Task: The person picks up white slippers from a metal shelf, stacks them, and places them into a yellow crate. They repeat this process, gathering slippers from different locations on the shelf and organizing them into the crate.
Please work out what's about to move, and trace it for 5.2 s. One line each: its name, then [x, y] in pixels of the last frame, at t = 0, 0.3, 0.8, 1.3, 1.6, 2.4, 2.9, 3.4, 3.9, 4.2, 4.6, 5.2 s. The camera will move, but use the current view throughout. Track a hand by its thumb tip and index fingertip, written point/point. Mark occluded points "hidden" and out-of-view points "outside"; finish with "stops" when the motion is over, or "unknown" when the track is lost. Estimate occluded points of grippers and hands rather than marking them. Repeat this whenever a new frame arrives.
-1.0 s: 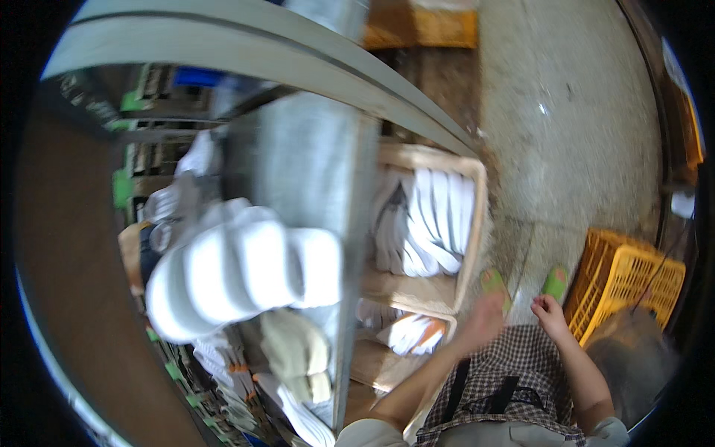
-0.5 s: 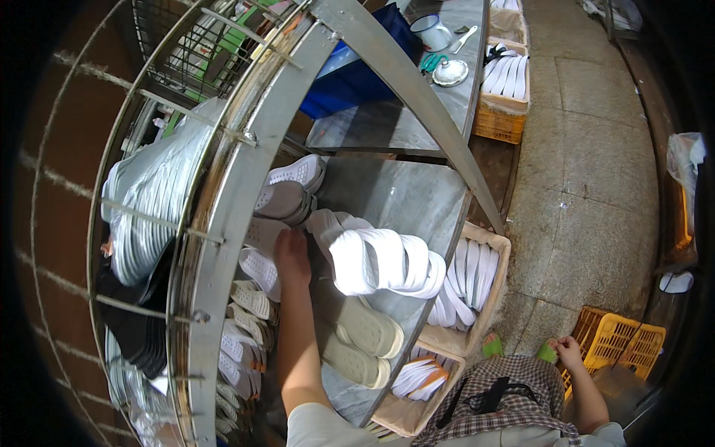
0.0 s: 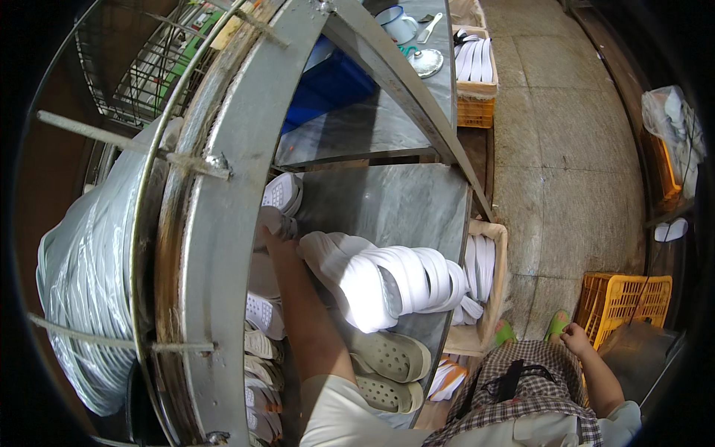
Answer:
stack of white shoe soles with grey-green treads: [275, 223] [265, 225] [251, 278] outside [470, 435] [540, 370] [544, 368] [544, 366] [545, 378] [549, 370] [554, 359] [557, 385]
left hand: [259, 227]/[277, 225] [264, 224]/[273, 224] [239, 298]/[251, 285] outside outside/[474, 442] [516, 341]/[521, 335] [520, 334]/[530, 336] [521, 336]/[532, 333] [530, 349]/[542, 334] [521, 342]/[538, 324] [502, 366]/[523, 350] [495, 374]/[518, 356]
right hand: [563, 336]/[566, 333] [567, 338]/[572, 334] [542, 330]/[544, 323] [461, 421]/[440, 398] [528, 424]/[491, 406] [575, 351]/[536, 362] [578, 349]/[539, 362] [578, 350]/[540, 359] [574, 396]/[577, 340] [565, 405]/[586, 330] [569, 370]/[596, 308] [601, 378]/[603, 346]

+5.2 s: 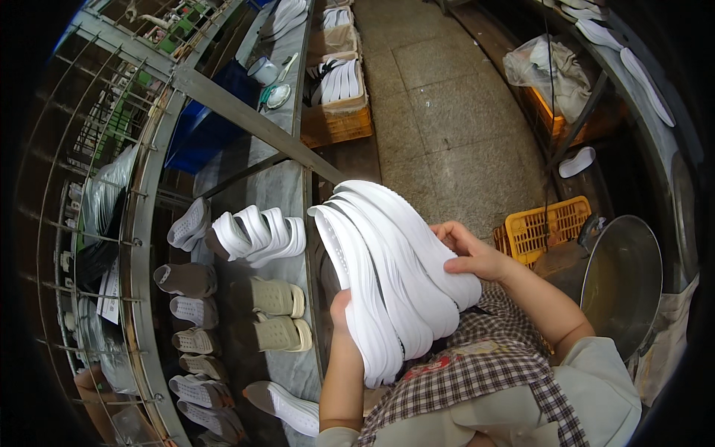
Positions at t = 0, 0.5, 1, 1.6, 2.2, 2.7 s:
stack of white shoe soles with grey-green treads: [393, 277] [389, 261] [374, 288] [378, 297] [383, 297] [401, 296]
left hand: [350, 290]/[371, 275] [349, 283]/[366, 266] [344, 295]/[356, 276] [348, 293]/[358, 274] [352, 296]/[359, 281] [292, 264]/[251, 260]
right hand: [446, 263]/[438, 239] [460, 241]/[423, 220] [447, 262]/[409, 249] [440, 275]/[410, 262] [428, 276]/[408, 258] [418, 257]/[397, 249]

